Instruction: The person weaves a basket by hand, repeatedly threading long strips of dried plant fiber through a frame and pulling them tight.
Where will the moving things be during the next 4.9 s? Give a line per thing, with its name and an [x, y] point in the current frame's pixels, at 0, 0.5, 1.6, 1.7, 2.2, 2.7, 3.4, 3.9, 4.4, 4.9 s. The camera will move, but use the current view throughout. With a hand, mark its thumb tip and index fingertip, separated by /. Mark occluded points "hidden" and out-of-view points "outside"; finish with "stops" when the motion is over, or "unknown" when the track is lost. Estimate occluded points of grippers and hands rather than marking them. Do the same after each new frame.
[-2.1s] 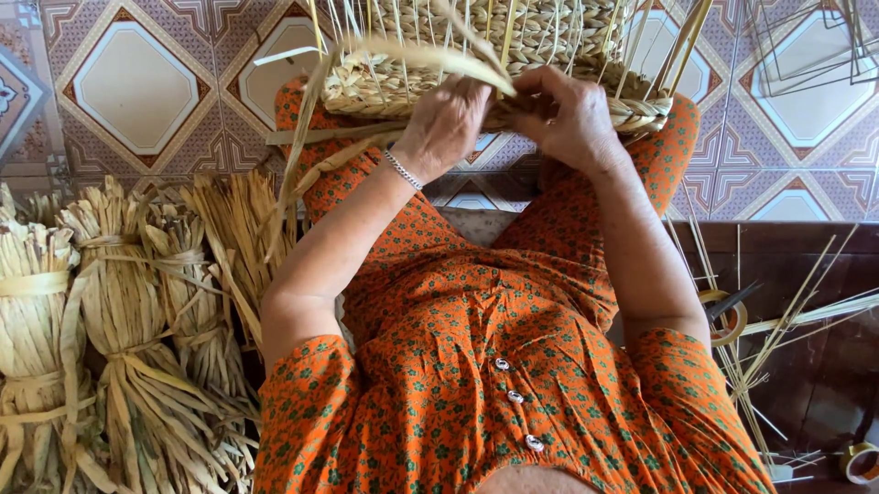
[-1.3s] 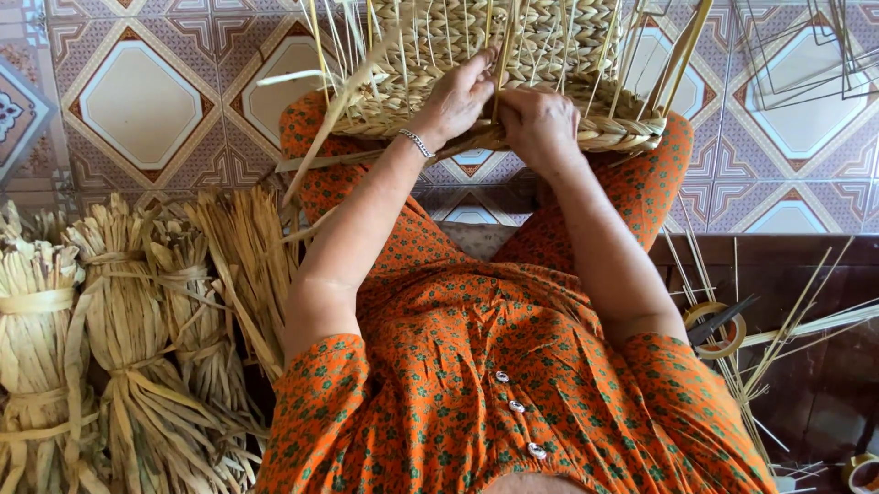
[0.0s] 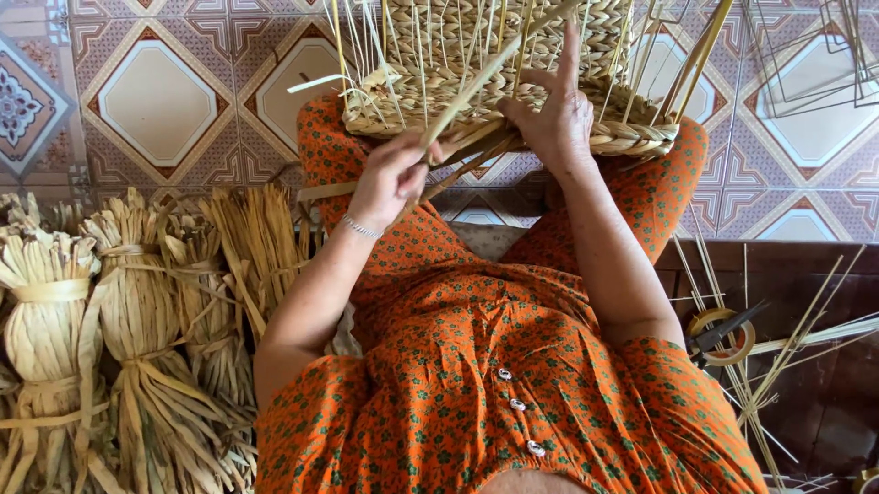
long dried fiber weaving strips: [464, 102] [448, 130] [363, 145] [381, 140] [426, 140] [428, 98] [434, 97] [384, 119] [447, 147] [393, 155]
left hand: [415, 155]/[433, 158] [402, 184]/[408, 178] [251, 139]/[300, 132] [335, 145]/[357, 139] [403, 139]/[390, 153] [469, 113]/[473, 100] [503, 69]/[501, 55] [471, 157]/[469, 127] [429, 169]/[427, 167] [438, 175]/[441, 163]
right hand: [505, 105]/[580, 30] [507, 95]/[541, 76] [510, 98]/[539, 64] [514, 98]/[541, 74] [509, 142]/[494, 113] [511, 115]/[518, 109] [514, 111]/[517, 103] [495, 104]/[495, 114] [496, 90]/[507, 111] [491, 91]/[478, 92]

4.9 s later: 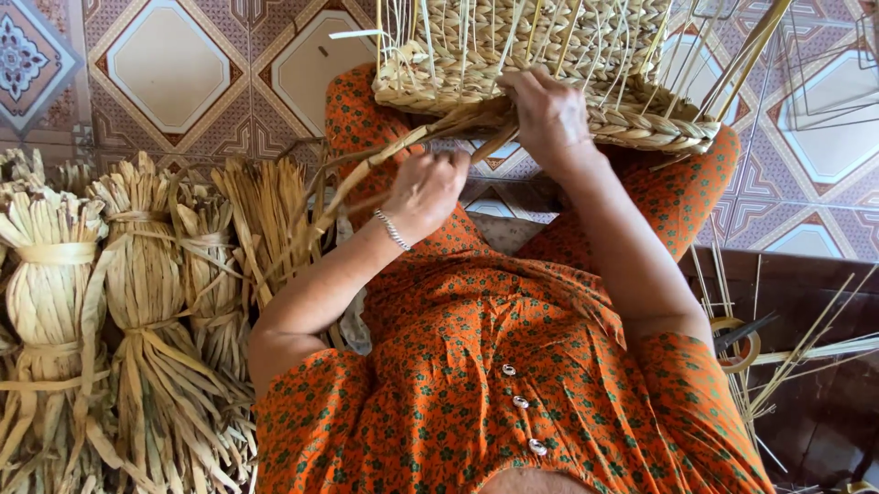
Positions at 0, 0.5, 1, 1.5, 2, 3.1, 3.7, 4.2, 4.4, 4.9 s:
long dried fiber weaving strips: [412, 139] [417, 64] [423, 88] [451, 151] [444, 131] [399, 49] [436, 121] [431, 125] [431, 113] [427, 114]
left hand: [456, 163]/[460, 150] [486, 126]/[489, 122] [472, 70]/[473, 76] [433, 108]/[444, 78] [413, 115]/[414, 102] [476, 67]/[478, 48] [398, 96]/[401, 53] [411, 130]/[408, 135] [435, 136]/[408, 112] [403, 116]/[398, 113]
right hand: [519, 80]/[505, 80] [512, 96]/[510, 92] [511, 86]/[515, 85] [501, 107]/[506, 109] [503, 72]/[508, 70] [496, 104]/[492, 97] [482, 99]/[487, 102] [487, 75]/[488, 80] [486, 69]/[497, 39] [455, 114]/[445, 98]

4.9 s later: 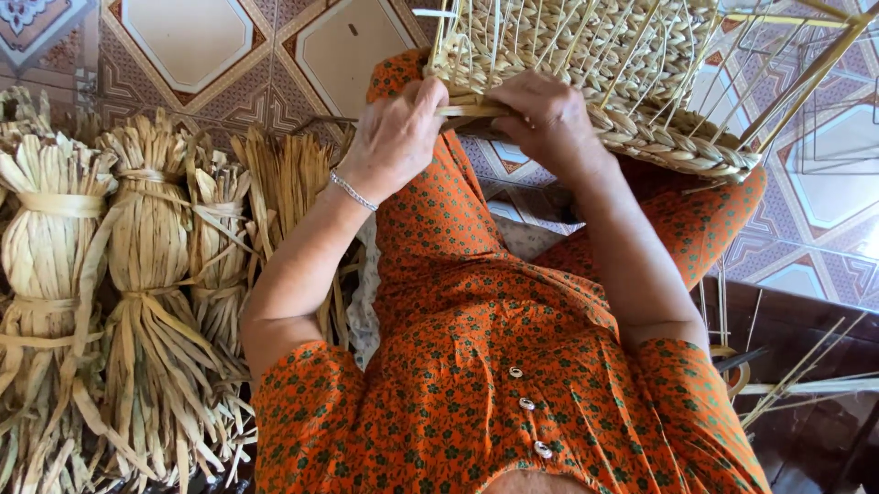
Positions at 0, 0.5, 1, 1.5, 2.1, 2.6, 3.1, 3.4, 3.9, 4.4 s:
partly woven basket on a wire frame: [595, 74] [595, 71] [599, 66] [602, 66] [604, 66] [597, 73] [624, 79] [629, 76] [637, 73] [636, 76]
long dried fiber weaving strips: [464, 110] [445, 62] [445, 65] [441, 82] [459, 91] [452, 107] [482, 122] [499, 124] [498, 120] [453, 121]
left hand: [439, 108]/[434, 104] [461, 109]/[465, 86] [490, 61]/[486, 51] [440, 60]/[456, 60] [449, 79]/[437, 69] [440, 67]/[425, 62] [470, 104]/[458, 102] [488, 105]/[474, 96] [474, 111]/[468, 109] [472, 152]/[466, 140]
right hand: [493, 114]/[487, 95] [517, 83]/[522, 81] [519, 77]/[516, 76] [515, 79]/[515, 76] [503, 74]/[508, 88] [786, 130]/[805, 116] [808, 135]/[811, 113] [785, 117]/[807, 98] [558, 86]/[564, 93] [546, 95]/[540, 90]

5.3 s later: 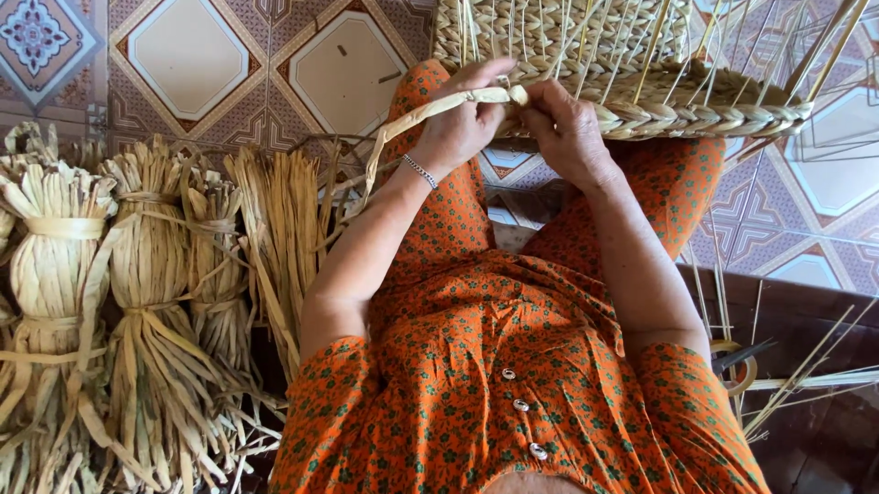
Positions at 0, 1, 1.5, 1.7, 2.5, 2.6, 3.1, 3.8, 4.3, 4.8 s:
long dried fiber weaving strips: [442, 104] [474, 132] [443, 131] [443, 110] [430, 99] [424, 101] [460, 124] [444, 119] [479, 74] [457, 125]
left hand: [501, 91]/[508, 66] [442, 142]/[445, 145] [437, 149]/[441, 141] [442, 105]/[448, 94] [421, 97]/[451, 110] [435, 125]/[470, 132] [447, 124]/[449, 117] [398, 119]/[418, 102] [463, 86]/[479, 70] [442, 86]/[446, 85]
right hand: [526, 110]/[524, 98] [515, 92]/[521, 99] [512, 99]/[504, 95] [497, 112]/[497, 107] [507, 98]/[502, 93] [500, 97]/[501, 83] [499, 92]/[512, 108] [479, 126]/[474, 113] [483, 87]/[487, 75] [475, 96]/[480, 92]

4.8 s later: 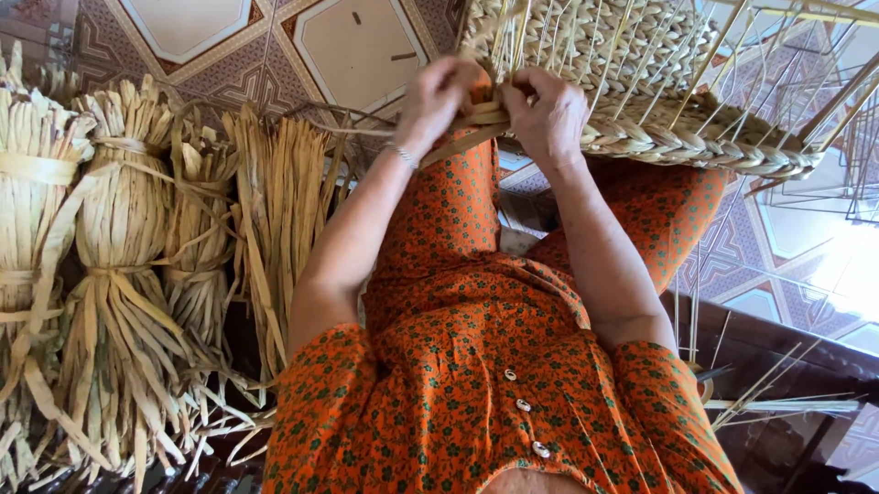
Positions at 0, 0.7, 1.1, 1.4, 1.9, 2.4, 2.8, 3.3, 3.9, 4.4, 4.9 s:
long dried fiber weaving strips: [483, 113] [435, 65] [466, 118] [488, 93] [516, 87] [529, 76] [539, 71] [547, 11] [526, 152] [519, 140] [526, 160]
left hand: [476, 70]/[478, 70] [452, 74]/[466, 53] [499, 138]/[491, 123] [468, 98]/[467, 89] [493, 79]/[476, 55] [489, 73]/[483, 75] [506, 112]/[506, 88] [497, 81]/[495, 83] [518, 81]/[510, 63] [502, 75]/[494, 63] [522, 110]/[526, 94]
right hand: [509, 85]/[514, 82] [497, 92]/[499, 95] [522, 76]/[519, 77] [524, 79]/[519, 82] [524, 96]/[515, 66] [523, 85]/[510, 57] [519, 75]/[525, 41] [569, 76]/[571, 84] [531, 197]/[518, 174] [520, 98]/[515, 81] [556, 82]/[549, 72]

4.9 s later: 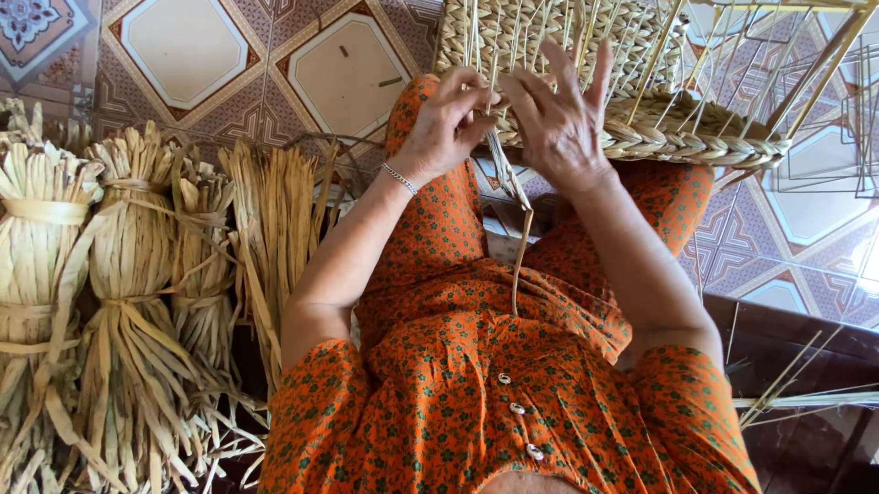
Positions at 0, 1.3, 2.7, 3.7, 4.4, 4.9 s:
partly woven basket on a wire frame: [604, 82] [605, 79] [612, 78] [622, 79] stops
long dried fiber weaving strips: [503, 165] [522, 107] [548, 125] [544, 134] [572, 121] [578, 125]
left hand: [494, 118]/[495, 103] [500, 132]/[515, 104] [517, 98]/[526, 98] [512, 99]/[519, 95] [539, 122]/[549, 118] [559, 114]/[562, 99]
right hand: [517, 88]/[510, 80] [560, 96]/[550, 97] [572, 124]/[588, 134] [561, 111]/[579, 112] [591, 117]/[597, 108] [590, 105]/[592, 105]

